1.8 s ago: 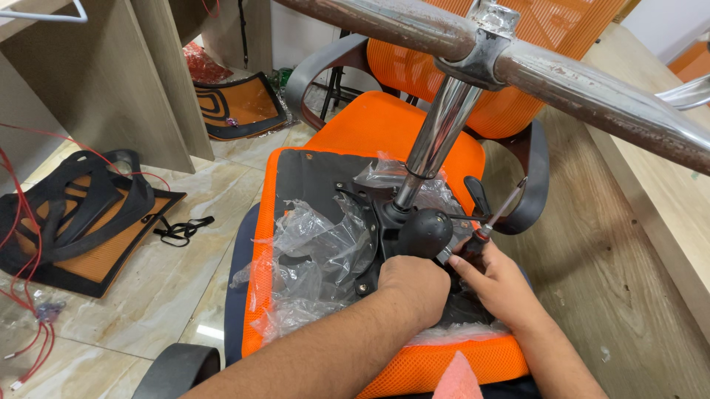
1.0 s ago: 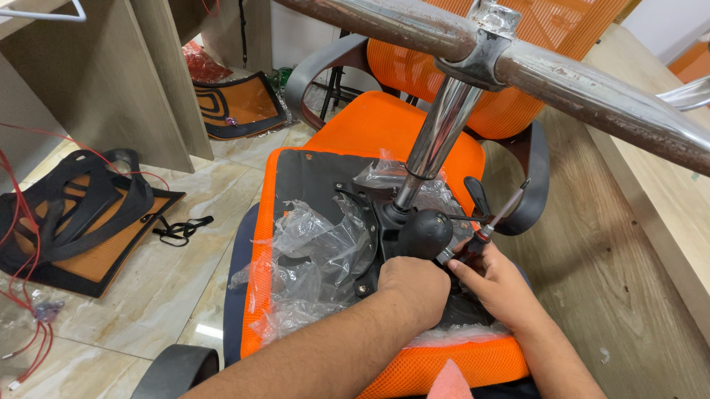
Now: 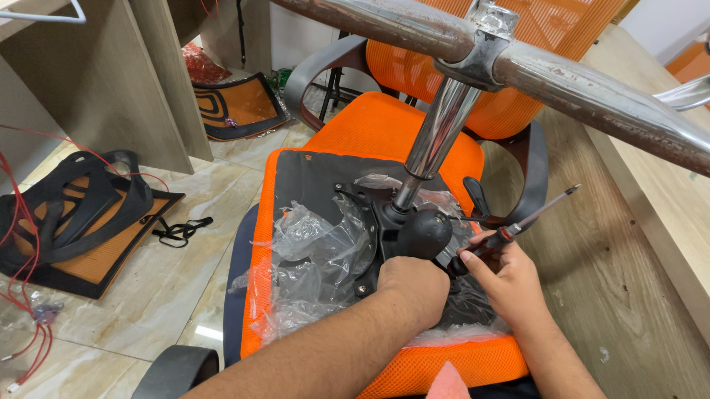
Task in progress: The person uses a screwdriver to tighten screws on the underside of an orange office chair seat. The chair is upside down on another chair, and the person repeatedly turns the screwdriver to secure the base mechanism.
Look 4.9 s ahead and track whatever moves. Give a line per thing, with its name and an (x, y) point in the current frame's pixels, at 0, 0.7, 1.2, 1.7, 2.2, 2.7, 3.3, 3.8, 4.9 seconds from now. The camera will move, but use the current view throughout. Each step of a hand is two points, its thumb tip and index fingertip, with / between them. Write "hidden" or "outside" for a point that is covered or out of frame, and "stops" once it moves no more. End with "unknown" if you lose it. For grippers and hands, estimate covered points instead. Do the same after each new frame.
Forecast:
red and black screwdriver: (506, 234) (504, 235) (515, 237) (484, 235) (483, 234) (481, 232) (485, 234) (485, 235) (506, 234)
left hand: (422, 304)/(421, 303) (423, 305)/(422, 303) (423, 304)/(422, 304) (423, 305)/(421, 302) (422, 305)/(421, 304) (422, 304)/(423, 300) (423, 303)/(423, 301) (423, 304)/(423, 302) (433, 299)/(436, 284)
right hand: (465, 256)/(472, 242) (467, 256)/(472, 245) (476, 253)/(481, 240) (452, 264)/(455, 252) (452, 270)/(455, 251) (451, 270)/(455, 249) (452, 269)/(459, 249) (452, 268)/(456, 246) (479, 247)/(478, 243)

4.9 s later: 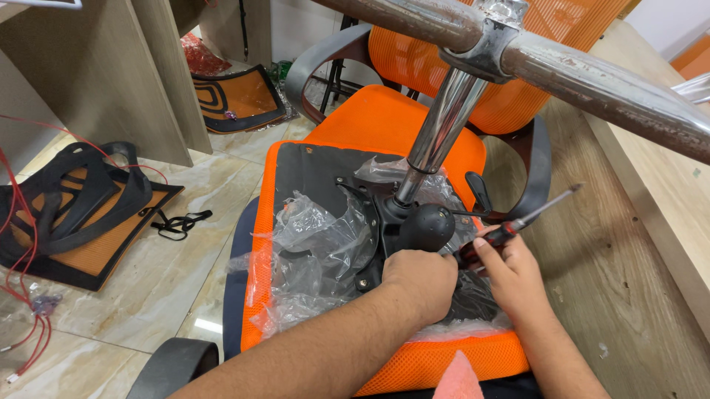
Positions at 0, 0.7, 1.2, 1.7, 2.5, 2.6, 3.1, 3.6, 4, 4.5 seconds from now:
red and black screwdriver: (508, 229) (484, 229) (495, 229) (491, 222) (549, 276) (549, 291) (513, 276) (515, 286) stops
left hand: (434, 293)/(437, 278) (428, 297)/(425, 297) (428, 298)/(432, 279) (432, 297)/(440, 287) (433, 296)/(442, 278) (435, 295)/(443, 280) (434, 291)/(444, 277) (434, 291)/(442, 279) (434, 291)/(443, 278) (436, 297)/(447, 284)
right hand: (481, 243)/(479, 238) (458, 259)/(459, 243) (468, 250)/(467, 240) (481, 244)/(478, 240) (613, 269)/(585, 268) (609, 269)/(587, 276) (572, 281)/(548, 267) (577, 285)/(554, 268) (565, 283)/(550, 270) (547, 290)/(538, 258)

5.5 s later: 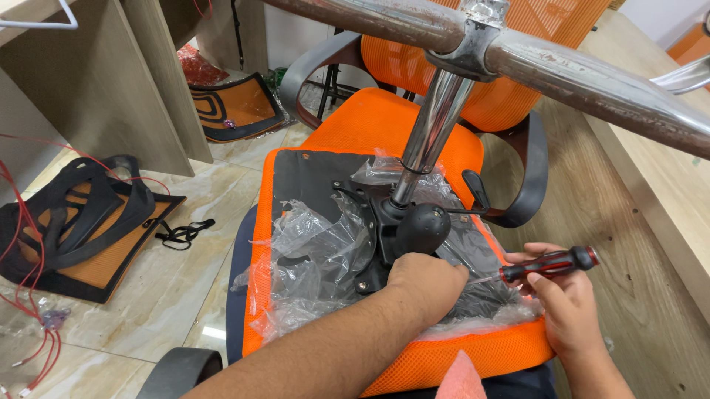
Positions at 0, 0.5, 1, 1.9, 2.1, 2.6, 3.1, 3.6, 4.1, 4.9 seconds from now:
right hand: (531, 274)/(531, 254) (536, 268)/(532, 252) (536, 266)/(527, 250) (530, 258)/(524, 253) (525, 275)/(528, 255) (523, 272)/(528, 255) (530, 264)/(529, 256) stops

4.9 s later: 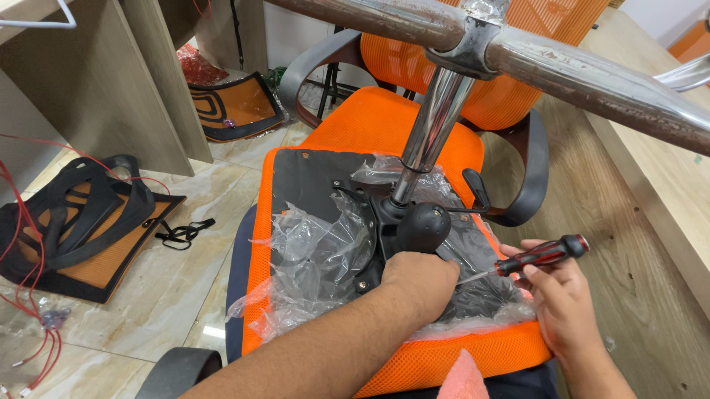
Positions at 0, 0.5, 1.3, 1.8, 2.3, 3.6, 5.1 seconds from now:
red and black screwdriver: (507, 266) (507, 266) (514, 274) (509, 276) (511, 275) (511, 282) (517, 276)
right hand: (531, 268)/(529, 247) (526, 269)/(532, 245) (529, 254)/(529, 247) (525, 262)/(536, 243) (523, 262)/(530, 248) (524, 266)/(534, 252) (541, 271)/(542, 252)

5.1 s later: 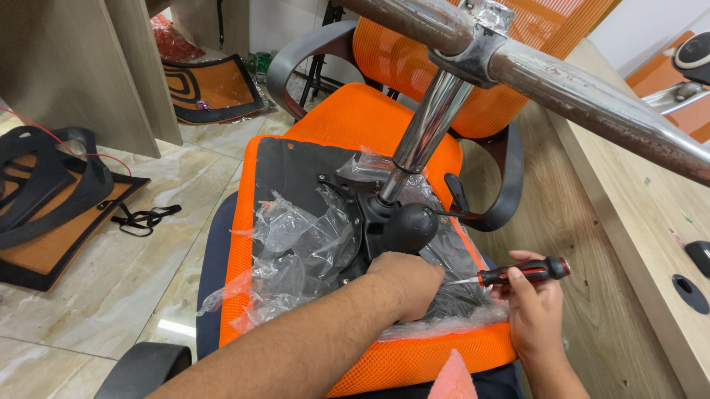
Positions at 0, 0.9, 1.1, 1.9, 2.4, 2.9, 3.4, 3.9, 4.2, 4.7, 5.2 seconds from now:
right hand: (513, 273)/(515, 255) (509, 272)/(510, 262) (514, 281)/(511, 264) (519, 275)/(518, 258) (515, 271)/(519, 260) (505, 281)/(520, 269) (506, 276)/(525, 256) (509, 277)/(524, 263) (510, 283)/(524, 253) (511, 273)/(519, 261) (513, 275)/(519, 258)

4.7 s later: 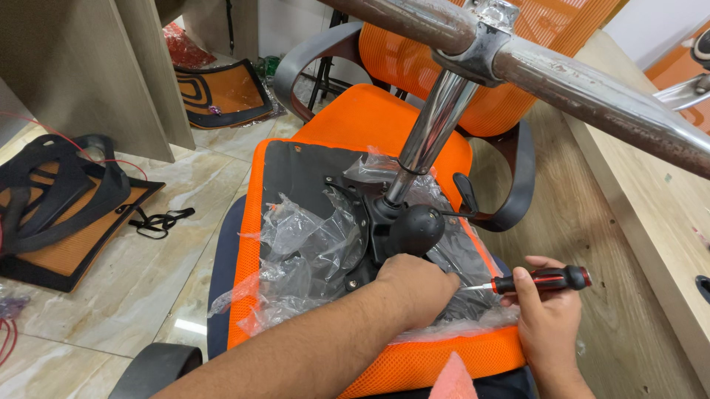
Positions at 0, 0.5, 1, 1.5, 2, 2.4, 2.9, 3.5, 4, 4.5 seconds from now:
red and black screwdriver: (504, 285) (500, 284) (497, 281) (503, 273) (566, 203) (510, 178) stops
left hand: (422, 303)/(436, 289) (431, 300)/(444, 291) (431, 299)/(441, 290) (466, 253)/(474, 226) (444, 228)/(439, 207) (444, 224)/(434, 204) (446, 221)/(434, 204) (445, 216)/(441, 208) stops
right hand: (520, 275)/(529, 262) (522, 277)/(529, 259) (517, 274)/(523, 258) (521, 274)/(535, 257) (599, 203)/(613, 177) (532, 168)/(550, 137) (512, 155)/(538, 136) (529, 152)/(537, 145) (526, 153)/(536, 138) (524, 165)/(537, 145)

